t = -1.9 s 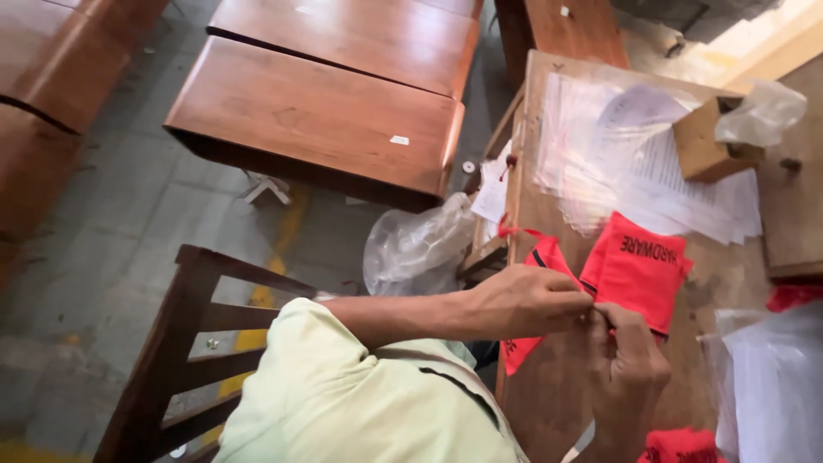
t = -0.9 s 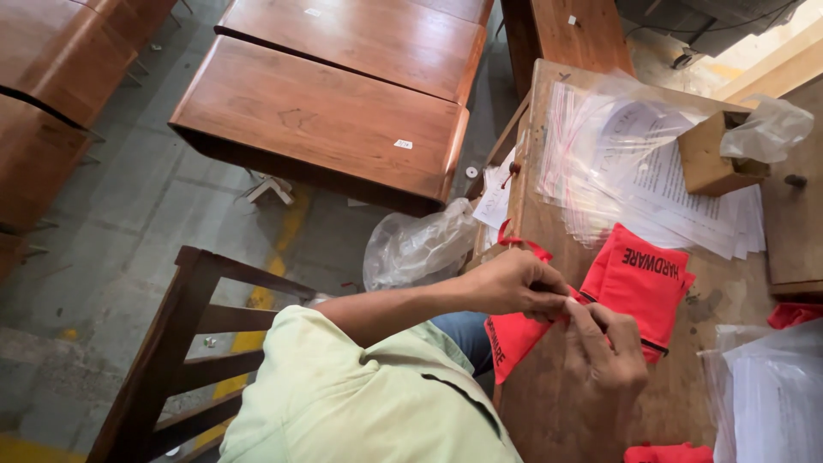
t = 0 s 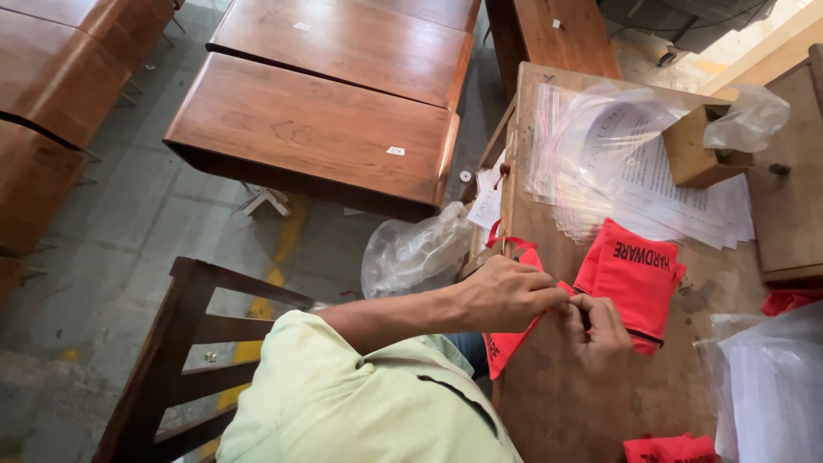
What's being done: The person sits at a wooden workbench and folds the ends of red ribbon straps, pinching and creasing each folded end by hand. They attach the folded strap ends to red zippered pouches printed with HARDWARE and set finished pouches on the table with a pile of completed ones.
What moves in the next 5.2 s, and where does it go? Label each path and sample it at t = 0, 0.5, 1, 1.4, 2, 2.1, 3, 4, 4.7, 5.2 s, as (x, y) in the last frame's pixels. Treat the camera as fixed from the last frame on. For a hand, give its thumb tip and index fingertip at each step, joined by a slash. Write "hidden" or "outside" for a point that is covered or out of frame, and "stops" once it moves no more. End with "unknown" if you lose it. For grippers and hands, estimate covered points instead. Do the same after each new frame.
red HARDWARE zippered pouch: (512, 328) (518, 320) (532, 308) (526, 303) hidden hidden (710, 388) stops
small blade with taped handle: hidden hidden hidden (570, 424) (570, 424) (570, 424) (586, 446) (541, 382) (539, 412) (540, 394)
long red ribbon: (517, 243) (577, 295) (591, 277) (586, 288) (610, 317) (607, 350) (558, 362) (545, 385) (569, 409) (556, 404)
left hand: (549, 307)/(556, 299) (568, 293)/(573, 297) (576, 268)/(578, 282) (579, 278)/(582, 289) (591, 309)/(589, 310) (595, 337)/(595, 333) (551, 365)/(551, 360) (539, 385)/(537, 386) (552, 392)/(606, 407) (542, 409)/(597, 345)
right hand: (568, 302)/(574, 299) (584, 298)/(588, 301) (592, 287)/(609, 281) (598, 294)/(608, 287) (597, 318)/(628, 304) (581, 343)/(603, 317) (588, 459)/outside (563, 423)/(553, 407) (563, 434)/(555, 433) (561, 414)/(549, 410)

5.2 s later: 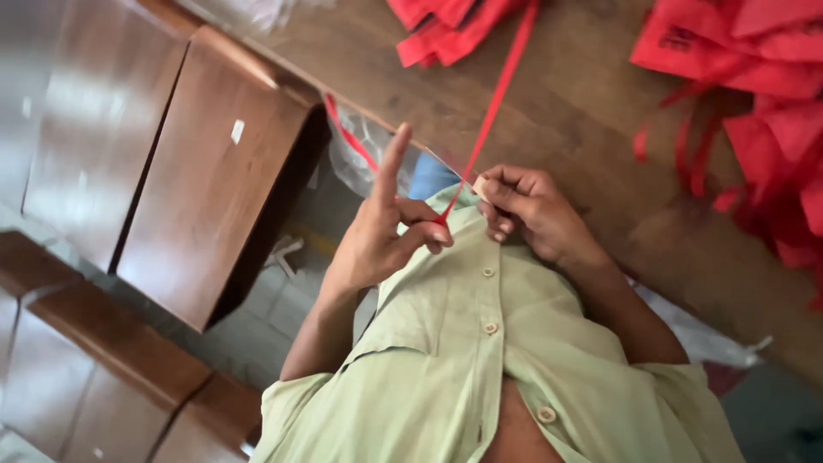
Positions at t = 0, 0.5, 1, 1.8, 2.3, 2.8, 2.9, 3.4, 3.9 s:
small blade with taped handle: (473, 183) (437, 201) (471, 213) (497, 131) stops
long red ribbon: (444, 216) (431, 208) (458, 191) (316, 134) (361, 124) (338, 136) (336, 132) (357, 134) (387, 165)
left hand: (445, 231)/(399, 128) (423, 216)/(385, 129) (448, 185)/(467, 176) (331, 152)/(297, 103) (365, 144)/(362, 113) (343, 153)/(339, 128) (342, 150)/(337, 126) (365, 148)/(362, 128) (392, 185)/(392, 159)
right hand: (488, 184)/(480, 194) (463, 208)/(458, 224) (489, 214)/(481, 233) (521, 96)/(549, 57) unknown

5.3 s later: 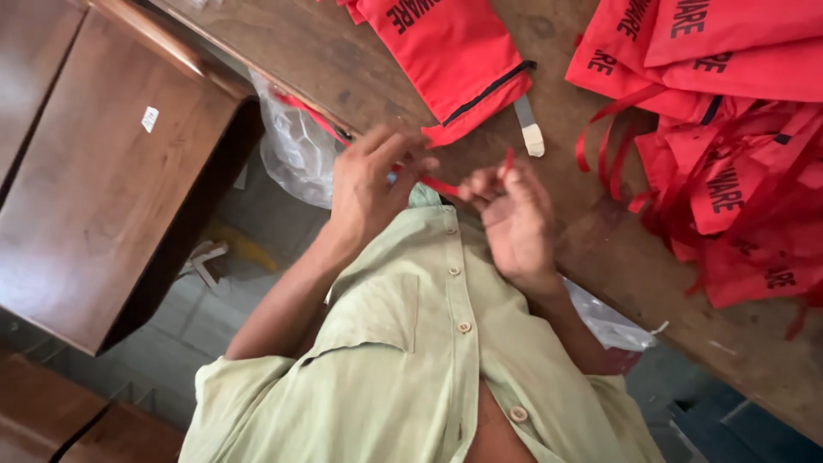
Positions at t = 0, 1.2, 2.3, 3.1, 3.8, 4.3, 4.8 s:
red HARDWARE zippered pouch: (450, 58) (444, 100) (456, 98) (452, 81) (454, 70) (455, 72) (454, 65)
long red ribbon: (444, 188) (332, 149) (341, 145) (328, 140) (331, 138) (335, 140) (453, 200)
left hand: (436, 170)/(434, 146) (436, 185)/(458, 168) (448, 176)/(467, 162) (451, 171)/(466, 161) (450, 170)/(462, 155) (450, 160)/(460, 159) (456, 157)/(461, 146)
right hand: (504, 179)/(492, 179) (490, 133)/(477, 137) (501, 132)/(493, 134) (494, 130)/(488, 129) (484, 127)/(478, 134) (483, 130)/(475, 137) (502, 169)/(492, 167)

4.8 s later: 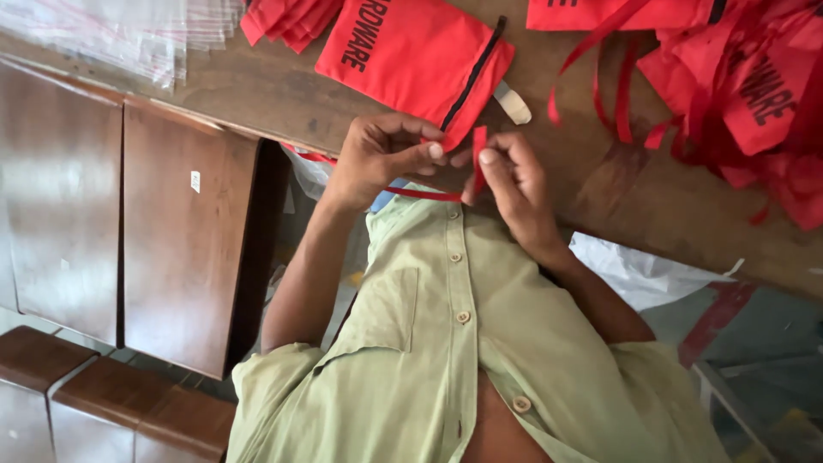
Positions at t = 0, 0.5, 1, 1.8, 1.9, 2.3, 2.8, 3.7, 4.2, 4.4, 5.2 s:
red HARDWARE zippered pouch: (414, 58) (404, 54) (407, 52) (415, 63) (414, 62) (415, 64) (419, 65) (417, 68) stops
long red ribbon: (444, 195) (450, 195) (452, 195) (451, 185) stops
left hand: (437, 152)/(443, 139) (441, 140)/(443, 125) (428, 127)/(441, 128) (434, 141)/(447, 134) (435, 140)/(446, 133) (431, 139)/(445, 139) (434, 139)/(448, 138) (432, 142)/(446, 139) (434, 140)/(448, 143) (434, 140)/(448, 142) (439, 149)/(450, 145)
right hand: (487, 154)/(479, 154) (490, 165)/(487, 151) (488, 169)/(489, 147) (478, 167)/(486, 157) (475, 170)/(484, 158) (478, 168)/(487, 160) (479, 165)/(488, 158) (477, 165)/(484, 159) stops

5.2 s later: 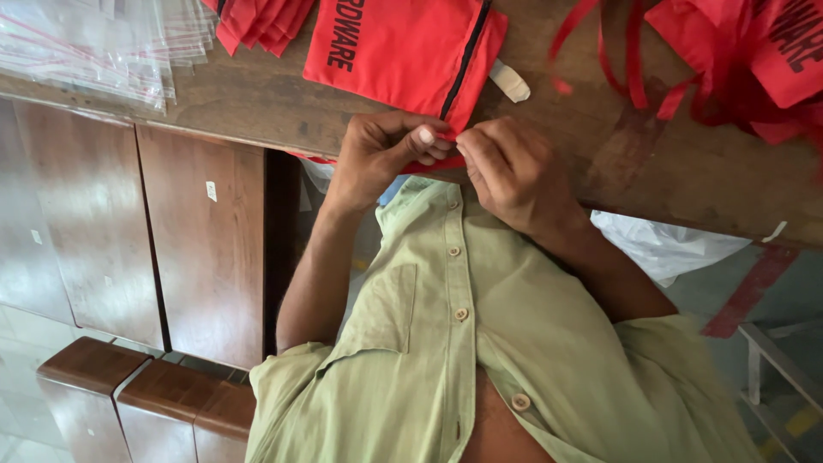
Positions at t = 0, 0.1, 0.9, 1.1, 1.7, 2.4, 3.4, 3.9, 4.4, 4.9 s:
red HARDWARE zippered pouch: (404, 54) (405, 54) (407, 57) (407, 58) (412, 59) (409, 62) (418, 69) (417, 72) (397, 67) (344, 96)
long red ribbon: (444, 163) (443, 163) (433, 175) (433, 175) (440, 184) (441, 190) (452, 195) (446, 199) (419, 200) (318, 198)
left hand: (430, 131)/(444, 126) (431, 132)/(444, 127) (436, 135)/(449, 136) (437, 133)/(447, 137) (436, 132)/(452, 127) (442, 148)/(446, 120) (437, 157)/(442, 127) (432, 152)/(431, 140) (403, 167)/(407, 146) (383, 174)/(383, 146)
right hand: (465, 144)/(465, 136) (468, 146)/(465, 136) (447, 154)/(451, 137) (446, 165)/(457, 140) (465, 161)/(472, 152) (460, 160)/(464, 157) (464, 159)/(471, 141) (461, 163)/(469, 130) (432, 162)/(425, 138) (397, 113)/(407, 100)

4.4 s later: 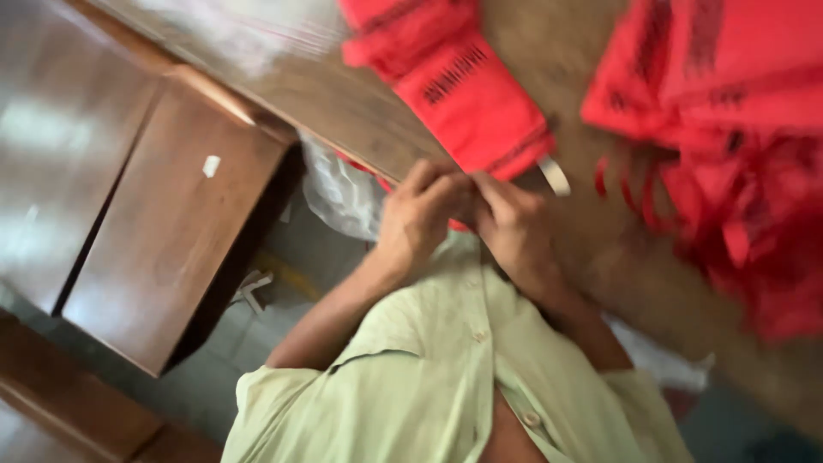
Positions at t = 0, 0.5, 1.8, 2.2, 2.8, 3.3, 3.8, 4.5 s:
red HARDWARE zippered pouch: (473, 109) (426, 119) (319, 334) (346, 305) (339, 298) (314, 284) (292, 284) (301, 259)
long red ribbon: (457, 225) (357, 199) (202, 284) (229, 263) (240, 253) (212, 262) (279, 218) (275, 201)
left hand: (451, 193)/(464, 176) (439, 194)/(443, 170) (326, 253)/(323, 233) (324, 243)/(301, 222) (315, 250)/(270, 246) (288, 215)/(259, 200) (265, 219)/(290, 212) (242, 219)/(274, 212)
right hand: (475, 195)/(476, 173) (467, 146)/(476, 138) (270, 270)/(228, 298) (305, 196)/(292, 202) (333, 181)/(338, 187) (306, 229)/(282, 206) (285, 244)/(262, 219) (306, 174)/(306, 174)

